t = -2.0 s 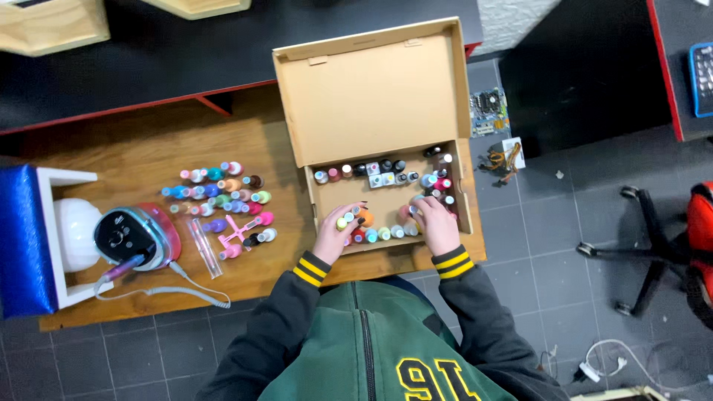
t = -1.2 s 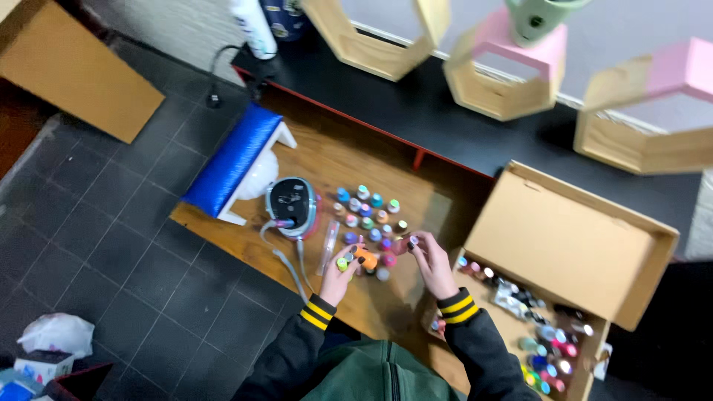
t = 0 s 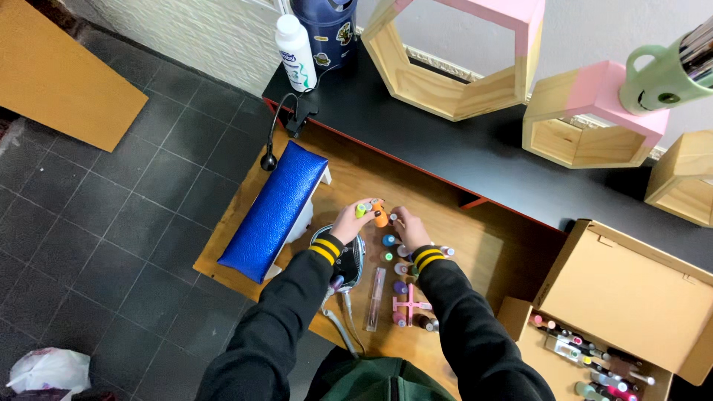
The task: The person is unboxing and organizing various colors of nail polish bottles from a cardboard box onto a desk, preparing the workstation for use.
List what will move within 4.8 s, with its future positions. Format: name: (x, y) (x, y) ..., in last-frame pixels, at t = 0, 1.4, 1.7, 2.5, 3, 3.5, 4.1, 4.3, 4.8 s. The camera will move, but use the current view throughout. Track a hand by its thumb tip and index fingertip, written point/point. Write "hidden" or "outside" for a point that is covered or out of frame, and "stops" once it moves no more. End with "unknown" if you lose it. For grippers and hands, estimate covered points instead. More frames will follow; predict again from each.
lime green nail polish bottle: (360, 211) (370, 220) (379, 225) (364, 213) (374, 220) stops
orange nail polish bottle: (380, 216) (410, 220) stops
gray-blue nail polish bottle: (369, 206) (383, 218) (391, 222) (384, 229) stops
left hand: (379, 214)/(374, 200) (384, 225)/(383, 213) (390, 229)/(390, 216) (366, 213)/(368, 206) (380, 226)/(383, 217) (379, 228)/(384, 220) (393, 254)/(406, 245) (418, 302)/(429, 299) (502, 380)/(514, 382)
right hand: (394, 221)/(391, 211) (413, 223)/(415, 213) (394, 226)/(393, 210) (384, 231)/(381, 223) (409, 258)/(407, 246) (427, 278)/(426, 267) (450, 294)/(447, 283) (473, 313)/(472, 303) (563, 391)/(563, 381)

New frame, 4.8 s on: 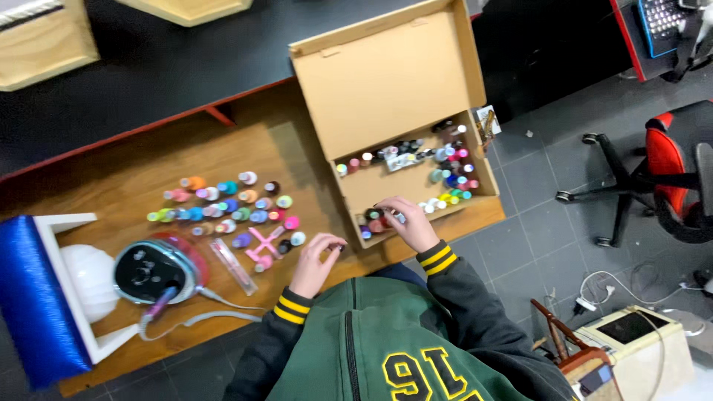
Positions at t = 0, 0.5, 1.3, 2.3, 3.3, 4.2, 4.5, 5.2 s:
pale lavender nail polish bottle: hidden (430, 207) (420, 202) (408, 214) (390, 218) (379, 228) (373, 235) (323, 264)
pale green nail polish bottle: hidden (421, 209) hidden (423, 198) (397, 209) (385, 220) (380, 227) (328, 255)
light blue nail polish bottle: hidden (410, 215) hidden hidden (415, 201) (393, 211) (388, 217) (338, 241)
red nail polish bottle: hidden hidden hidden hidden hidden (401, 219) (398, 219) (362, 209)
left hand: (338, 250)/(344, 244) (402, 217)/(408, 209) (419, 212)/(417, 193) (421, 211)/(413, 189) (401, 213)/(402, 195) (391, 220)/(389, 202) (386, 224)/(385, 210) (339, 249)/(333, 235)
right hand: (384, 213)/(376, 208) (435, 207)/(426, 202) (432, 202)/(420, 197) (423, 203)/(413, 196) (419, 207)/(408, 202) (407, 217)/(398, 214) (401, 224)/(392, 220) (370, 208)/(359, 204)

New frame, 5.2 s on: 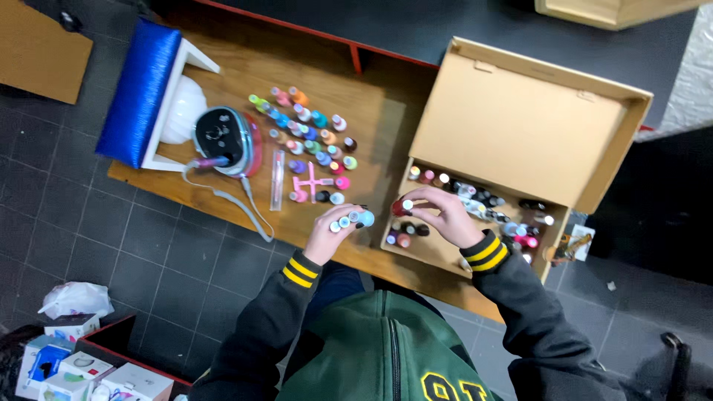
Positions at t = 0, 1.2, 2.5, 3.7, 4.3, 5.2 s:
pale lavender nail polish bottle: (336, 226) (290, 120) (297, 107) (314, 90) (316, 97) (318, 98)
pale green nail polish bottle: (345, 222) (306, 122) (317, 106) (335, 101) stops
light blue nail polish bottle: (362, 218) (321, 125) hidden (351, 104) stops
red nail polish bottle: (401, 207) (349, 119) (355, 122) stops
left hand: (357, 226)/(362, 211) (304, 117)/(306, 100) (308, 102)/(309, 94) (309, 91)/(313, 75) (313, 97)/(318, 90) (328, 159)/(338, 157)
right hand: (408, 212)/(402, 202) (345, 119)/(347, 102) (335, 91)/(332, 75) (327, 104)/(328, 88) (332, 147)/(332, 136) (396, 193)/(400, 185)

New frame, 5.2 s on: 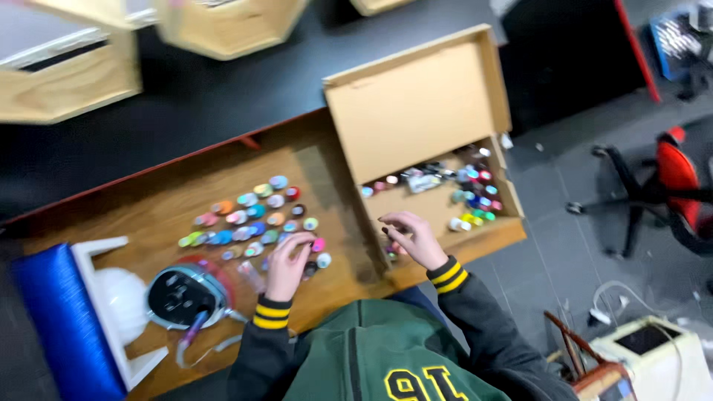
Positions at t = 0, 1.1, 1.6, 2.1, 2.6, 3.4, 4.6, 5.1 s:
white nail polish bottle: (458, 225) (463, 222) (510, 218) (538, 223) (532, 229) (558, 240) (551, 241) (559, 243)
yellow nail polish bottle: (471, 219) (471, 219) (472, 220) (472, 220) (517, 221) (547, 233) (545, 233) (555, 235)
emerald green nail polish bottle: (482, 214) (482, 214) (482, 214) (482, 214) (482, 214) (483, 216) (531, 227) (538, 229)
left hand: (309, 247)/(316, 239) (467, 226)/(472, 218) (514, 222)/(519, 208) (478, 223)/(487, 215) (527, 223)/(532, 209) (484, 218)/(494, 212) (493, 207)/(499, 195) (484, 207)/(488, 199)
right hand: (385, 230)/(382, 222) (526, 221)/(524, 212) (516, 225)/(515, 211) (537, 229)/(537, 219) (517, 235)/(524, 210) (542, 236)/(545, 228) (533, 239)/(537, 221) (539, 241)/(544, 223)

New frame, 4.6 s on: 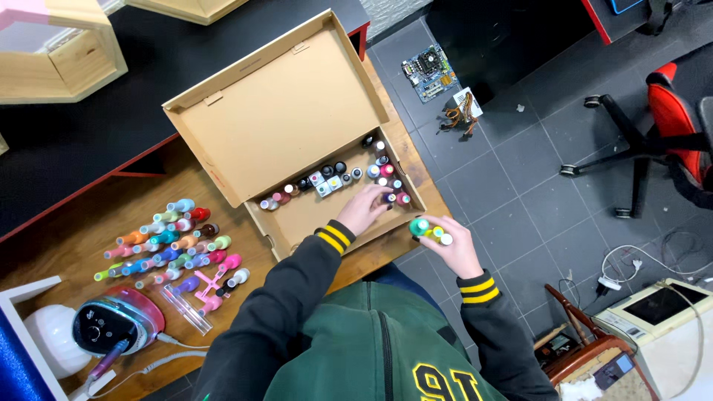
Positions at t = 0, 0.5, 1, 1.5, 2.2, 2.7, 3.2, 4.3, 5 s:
white nail polish bottle: (444, 238) (455, 239) (407, 234) (307, 277) (262, 296) (266, 289) (276, 284) (264, 278) (262, 275)
yellow nail polish bottle: (433, 232) (444, 232) (392, 235) (289, 290) (247, 302) (250, 295) stops
emerald green nail polish bottle: (419, 226) (428, 227) (377, 236) (280, 294) (227, 323) (235, 307) (239, 299) stops
dark blue nail polish bottle: (389, 197) (390, 201) (332, 240) (251, 323) (209, 342) (217, 326) (221, 328) (222, 322) (225, 314)
left hand: (388, 206)/(393, 192) (388, 205)/(392, 195) (325, 228)/(331, 216) (274, 318)/(260, 302) (225, 333)/(213, 325) (229, 321)/(218, 312) (233, 324)/(216, 313) (225, 324)/(217, 314) (193, 341)/(188, 336)
right hand: (418, 240)/(420, 220) (428, 241)/(430, 221) (379, 250)/(373, 230) (285, 313)/(270, 297) (238, 317)/(236, 310) (242, 303)/(237, 295) (259, 303)/(255, 289) (257, 297)/(249, 272) (280, 288)/(268, 278)

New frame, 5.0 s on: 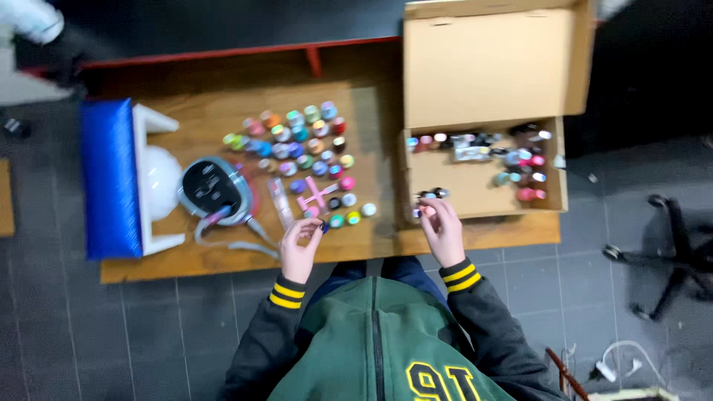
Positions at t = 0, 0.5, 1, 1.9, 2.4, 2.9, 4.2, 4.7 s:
mint teal nail polish bottle: (504, 178) (504, 178) (505, 173) (595, 218) (594, 228) (572, 218) (580, 216) (596, 228)
coral pink nail polish bottle: (530, 194) (530, 194) (530, 194) (528, 191) (530, 194) (551, 209) (557, 207) (575, 220)
mauve brown nail polish bottle: (533, 177) (533, 177) (533, 177) (533, 177) (533, 177) (533, 177) (542, 194) (557, 205)
left hand: (320, 229)/(319, 221) (486, 191)/(495, 183) (511, 178)/(517, 169) (540, 191)/(550, 183) (555, 194)/(556, 188) (584, 205)/(593, 193) (568, 189)/(577, 177) (555, 183)/(566, 168)
right hand: (423, 216)/(421, 200) (539, 217)/(538, 205) (579, 215)/(576, 204) (595, 218)/(600, 205) (596, 225)/(595, 214) (558, 212)/(572, 194) (570, 205)/(577, 189) (579, 214)/(592, 199)

